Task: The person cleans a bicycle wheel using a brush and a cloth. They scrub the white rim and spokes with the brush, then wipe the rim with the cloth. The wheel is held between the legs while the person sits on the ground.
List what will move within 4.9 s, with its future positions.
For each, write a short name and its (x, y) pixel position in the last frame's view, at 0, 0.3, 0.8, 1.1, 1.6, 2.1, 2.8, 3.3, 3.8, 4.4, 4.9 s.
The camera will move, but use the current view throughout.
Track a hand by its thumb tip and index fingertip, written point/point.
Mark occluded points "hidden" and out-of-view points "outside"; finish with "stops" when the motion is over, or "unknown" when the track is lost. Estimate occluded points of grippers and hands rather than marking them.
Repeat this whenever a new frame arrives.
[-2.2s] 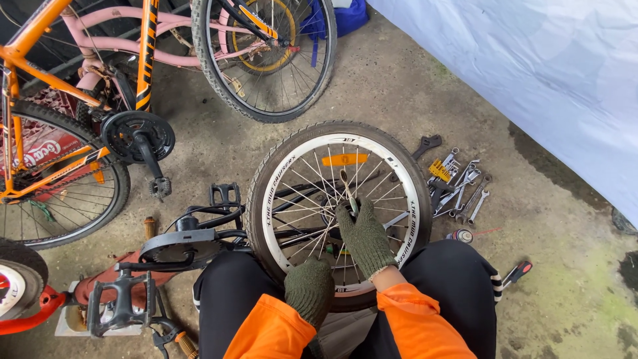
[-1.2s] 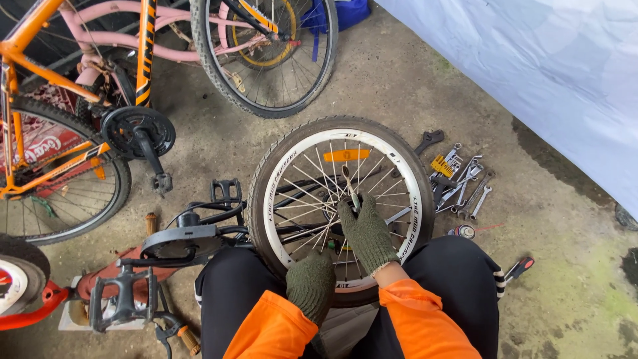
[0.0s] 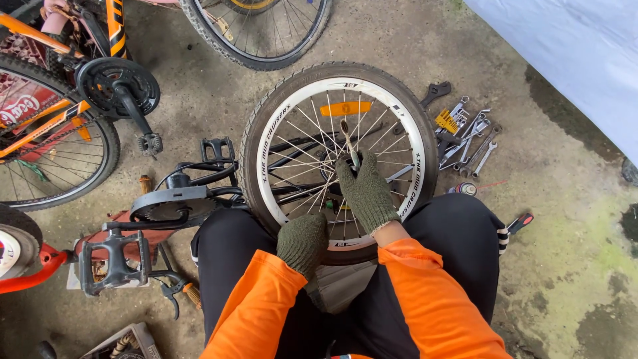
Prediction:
bicycle wheel with white rim: (340, 163) (339, 162) (339, 162) (339, 162) (339, 160) (338, 162) (338, 162) (335, 162) (330, 158) (326, 158) (328, 168)
old toothbrush: (351, 146) (350, 145) (350, 145) (349, 144) (350, 144) (349, 145) (348, 145) (348, 145) (340, 121) (374, 96) (374, 116)
left hand: (320, 230)/(315, 231) (321, 228)/(316, 228) (321, 228)/(317, 228) (320, 229)/(315, 228) (321, 230)/(317, 228) (323, 229)/(317, 227) (341, 214)/(335, 196) (311, 179)/(313, 171) (293, 128)/(298, 121) (298, 111)/(297, 104) (297, 115)/(295, 111)
right hand: (336, 160)/(355, 159) (336, 161)/(355, 159) (338, 161)/(355, 159) (337, 169)/(356, 155) (335, 161)/(355, 159) (336, 161)/(355, 160) (338, 162)/(356, 156) (347, 170)/(354, 159) (337, 153)/(341, 138) (364, 120)/(369, 120) (367, 139)/(369, 137)

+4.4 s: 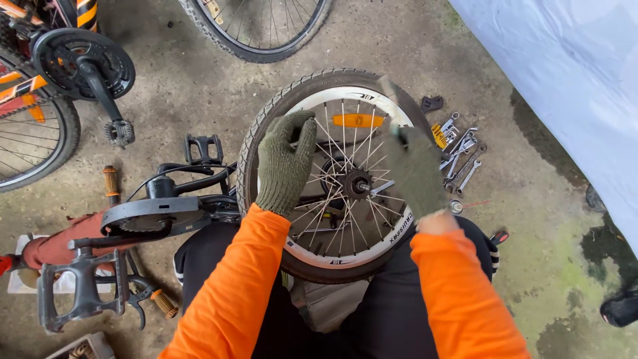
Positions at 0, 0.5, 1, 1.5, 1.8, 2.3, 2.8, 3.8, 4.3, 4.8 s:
bicycle wheel with white rim: (343, 177) (334, 180) (335, 180) (328, 172) (328, 182) (334, 180) (341, 174) (350, 171) stops
old toothbrush: (396, 112) (383, 126) (363, 122) (351, 108) (352, 114) (356, 114) (362, 111) (377, 115) (378, 115) (371, 118)
left hand: (317, 122)/(314, 113) (312, 125)/(309, 119) (314, 145)/(308, 142) (303, 144)/(295, 140) (304, 142)/(298, 139) (303, 141)/(299, 137) (293, 140)/(291, 137) (291, 120)/(295, 116) (289, 120)/(293, 116) (319, 142)/(318, 141)
right hand: (383, 136)/(387, 136) (374, 149)/(374, 146) (361, 158)/(355, 144) (347, 133)/(346, 133) (346, 136)/(347, 133) (352, 136)/(360, 126) (359, 136)/(361, 133) (375, 132)/(378, 127) (369, 136)/(375, 135) (369, 137)/(375, 132)

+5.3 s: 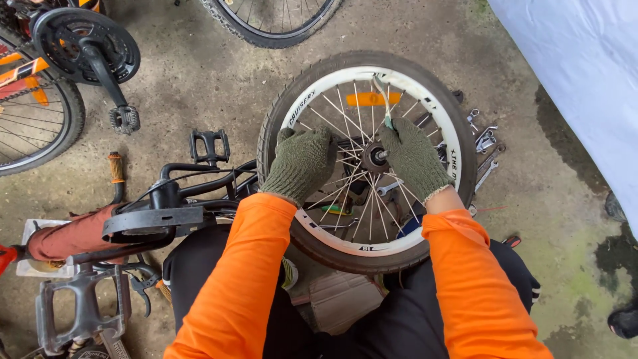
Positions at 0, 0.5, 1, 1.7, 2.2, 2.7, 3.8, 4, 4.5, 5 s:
bicycle wheel with white rim: (368, 162) (364, 160) (361, 175) (364, 175) (364, 154) (327, 153) (322, 150) stops
old toothbrush: (387, 104) (384, 115) (387, 144) (389, 142) (400, 109) (324, 96) (327, 86) (327, 88) (336, 83) (319, 98)
left hand: (334, 141)/(322, 139) (326, 160)/(316, 156) (335, 172)/(329, 166) (361, 144)/(356, 138) (344, 137)/(337, 128) (310, 121)/(301, 117) (328, 109)/(326, 107) (323, 105)/(321, 104) (321, 110)/(319, 108) (292, 89)/(297, 85)
right hand: (382, 128)/(386, 130) (378, 145)/(380, 140) (378, 163)/(382, 175) (384, 174)/(393, 177) (384, 140)/(383, 147) (326, 124)/(330, 117) (327, 117)/(331, 105) (326, 119)/(330, 106) (335, 114)/(339, 105) (328, 123)/(327, 108)

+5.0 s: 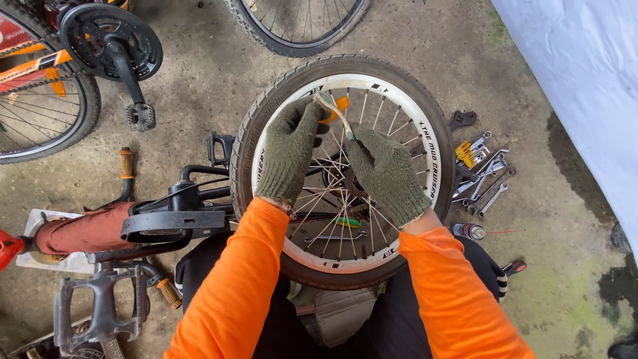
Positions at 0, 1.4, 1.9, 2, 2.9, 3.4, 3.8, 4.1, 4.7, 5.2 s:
left hand: (314, 106)/(318, 101) (310, 104)/(317, 105) (307, 100)/(312, 99) (304, 99)/(307, 92) (312, 104)/(310, 96) (305, 100)/(302, 91) (318, 106)/(315, 98) (307, 102)/(306, 92) (313, 106)/(311, 95) (318, 108)/(318, 101)

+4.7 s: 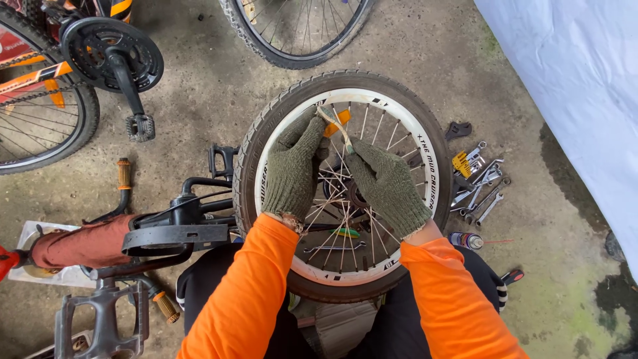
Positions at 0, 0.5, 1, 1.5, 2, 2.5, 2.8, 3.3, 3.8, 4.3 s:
left hand: (317, 121)/(315, 110) (322, 124)/(322, 116) (333, 129)/(328, 124) (314, 122)/(312, 114) (309, 120)/(307, 112) (311, 119)/(312, 116) (322, 122)/(322, 118) (319, 122)/(322, 118) (313, 121)/(317, 117) (319, 120)/(324, 120)

